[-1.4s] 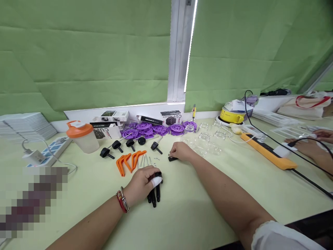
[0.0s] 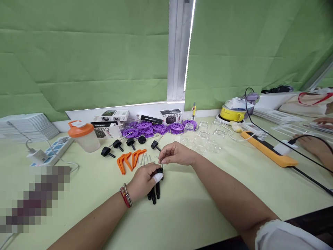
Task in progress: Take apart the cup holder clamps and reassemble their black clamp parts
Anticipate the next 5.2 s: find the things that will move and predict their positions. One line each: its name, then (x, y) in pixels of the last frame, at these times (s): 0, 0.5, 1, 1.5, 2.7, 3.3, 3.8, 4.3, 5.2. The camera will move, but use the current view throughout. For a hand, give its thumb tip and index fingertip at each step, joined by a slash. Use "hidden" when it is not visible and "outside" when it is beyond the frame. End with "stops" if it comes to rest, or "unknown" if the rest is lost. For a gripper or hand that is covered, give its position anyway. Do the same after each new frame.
black L-shaped clamp tube: (160, 172) (161, 173) (161, 174) (164, 174) (167, 183) (165, 186) (162, 189) stops
left hand: (161, 174)/(163, 175) (162, 174)/(161, 177) (161, 174)/(162, 177) (155, 170)/(159, 167) (150, 177)/(152, 181) (146, 174)/(149, 178) (147, 179)/(150, 183) stops
right hand: (163, 164)/(159, 159) (163, 173)/(159, 170) (163, 176)/(161, 172) (163, 169)/(164, 167) (164, 176)/(165, 175) (162, 178)/(163, 177) (160, 181)/(160, 180) (165, 170)/(165, 169) (175, 162)/(174, 160)

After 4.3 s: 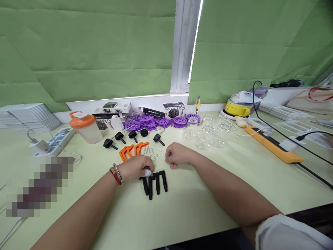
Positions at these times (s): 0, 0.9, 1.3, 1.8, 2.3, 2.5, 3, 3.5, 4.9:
black L-shaped clamp tube: (176, 151) (173, 152) (165, 155) (156, 160) (156, 161) (156, 160) (157, 160) (155, 160) (152, 160)
small metal spring: (176, 145) (176, 145) (176, 145) (176, 145) (176, 145) (176, 145) (176, 145) (176, 145) (157, 154)
left hand: (151, 174)/(153, 175) (150, 173)/(152, 176) (149, 163)/(151, 165) (151, 158)/(154, 161) (151, 159)/(156, 160) (152, 159)/(156, 160) (153, 159)/(157, 160) (154, 161)/(158, 160) (154, 162)/(157, 161)
right hand: (168, 163)/(168, 162) (177, 156)/(176, 153) (169, 158)/(167, 156) (159, 164)/(158, 162) (158, 166)/(157, 163) (158, 165)/(158, 162) (158, 165)/(158, 162) (157, 165)/(157, 162) (157, 152)/(157, 146)

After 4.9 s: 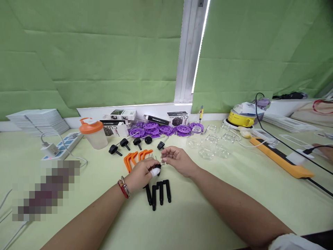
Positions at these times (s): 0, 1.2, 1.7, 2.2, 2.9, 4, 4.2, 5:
black L-shaped clamp tube: (157, 168) (159, 169) (179, 174) (177, 181) (171, 180) (169, 177) (172, 176) (188, 149)
black L-shaped clamp tube: (149, 195) (149, 195) (149, 195) hidden hidden (149, 181) (159, 178) (172, 152)
left hand: (159, 170)/(161, 169) (156, 169)/(159, 171) (155, 198)/(166, 174) (173, 212)/(185, 187) (171, 203)/(180, 183) (142, 160)/(149, 152) (143, 159)/(149, 152) (138, 155)/(143, 150)
right hand: (163, 160)/(162, 154) (161, 168)/(160, 168) (176, 166)/(174, 164) (175, 174)/(173, 173) (174, 169)/(172, 169) (151, 210)/(145, 185) (162, 202)/(155, 181) (173, 164)/(168, 152)

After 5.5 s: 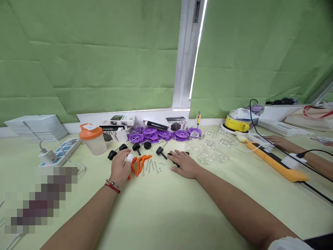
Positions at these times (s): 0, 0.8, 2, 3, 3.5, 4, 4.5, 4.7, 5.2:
black round clamp head with metal rod: (160, 151) (160, 151) (116, 155) (121, 154) (137, 160) (145, 164) (150, 166) (152, 168) (156, 174)
orange angled lever: (144, 159) (144, 159) hidden (138, 156) (174, 155) (174, 159) (170, 162) (167, 164) (164, 170)
left hand: (130, 157)/(133, 157) (124, 156)/(128, 155) (120, 149)/(120, 151) (131, 152)/(123, 150) (145, 160)/(142, 157) (152, 165)/(150, 162) (159, 170)/(155, 164) (161, 174)/(158, 165) (165, 180)/(162, 170)
right hand: (172, 169)/(168, 156) (163, 155)/(165, 157) unknown

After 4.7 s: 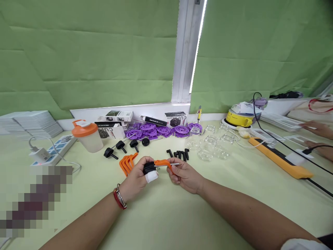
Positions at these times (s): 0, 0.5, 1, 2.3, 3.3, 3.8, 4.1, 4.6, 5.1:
black round clamp head with metal rod: (149, 167) (153, 174) (154, 178) (133, 159) (143, 166) (154, 178) (158, 183) (157, 180) (155, 177)
orange angled lever: (165, 162) (161, 169) (160, 171) (138, 152) (149, 159) (162, 172) (165, 176) (157, 174) (153, 172)
thin metal pin: hidden hidden hidden (151, 165) (142, 196) (164, 166) (159, 166) (156, 171) (152, 184)
left hand: (158, 173)/(155, 164) (162, 180)/(160, 169) (151, 164)/(160, 166) (130, 151)/(134, 151) (141, 156)/(147, 156) (154, 166)/(161, 166) (158, 171)/(166, 171) (156, 169)/(160, 172) (153, 165)/(157, 166)
right hand: (172, 166)/(169, 164) (168, 174)/(165, 170) (166, 176)/(164, 172) (159, 173)/(158, 175) (151, 217)/(152, 218) (166, 159)/(162, 159) (162, 158)/(161, 157) (159, 168)/(156, 168) (158, 183)/(152, 175)

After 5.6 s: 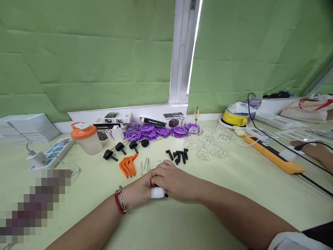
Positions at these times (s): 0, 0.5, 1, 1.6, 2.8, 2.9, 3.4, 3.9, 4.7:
black L-shaped clamp tube: (186, 153) (186, 153) (186, 151) (174, 156) (163, 167) (164, 167) (163, 168) (163, 169) (157, 170)
black round clamp head with metal rod: (160, 187) (159, 182) (149, 167) (141, 162) (142, 163) (143, 163) (143, 165) (143, 166) (145, 155)
orange angled lever: (153, 167) (152, 163) (151, 160) (143, 153) (145, 155) (146, 155) (146, 156) (146, 155) (143, 152)
left hand: (166, 193)/(171, 179) (167, 184)/(168, 178) (156, 166)/(155, 165) (146, 158)/(146, 157) (149, 160)/(148, 159) (150, 161)/(149, 159) (153, 171)/(149, 162) (153, 171)/(150, 162) (154, 168)/(145, 146)
right hand: (162, 186)/(154, 187) (164, 179)/(156, 178) (189, 155)/(188, 155) (176, 157)/(174, 157) (164, 168)/(162, 169) (164, 169)/(162, 169) (164, 170)/(162, 170) (163, 171)/(162, 172) (155, 175)/(158, 174)

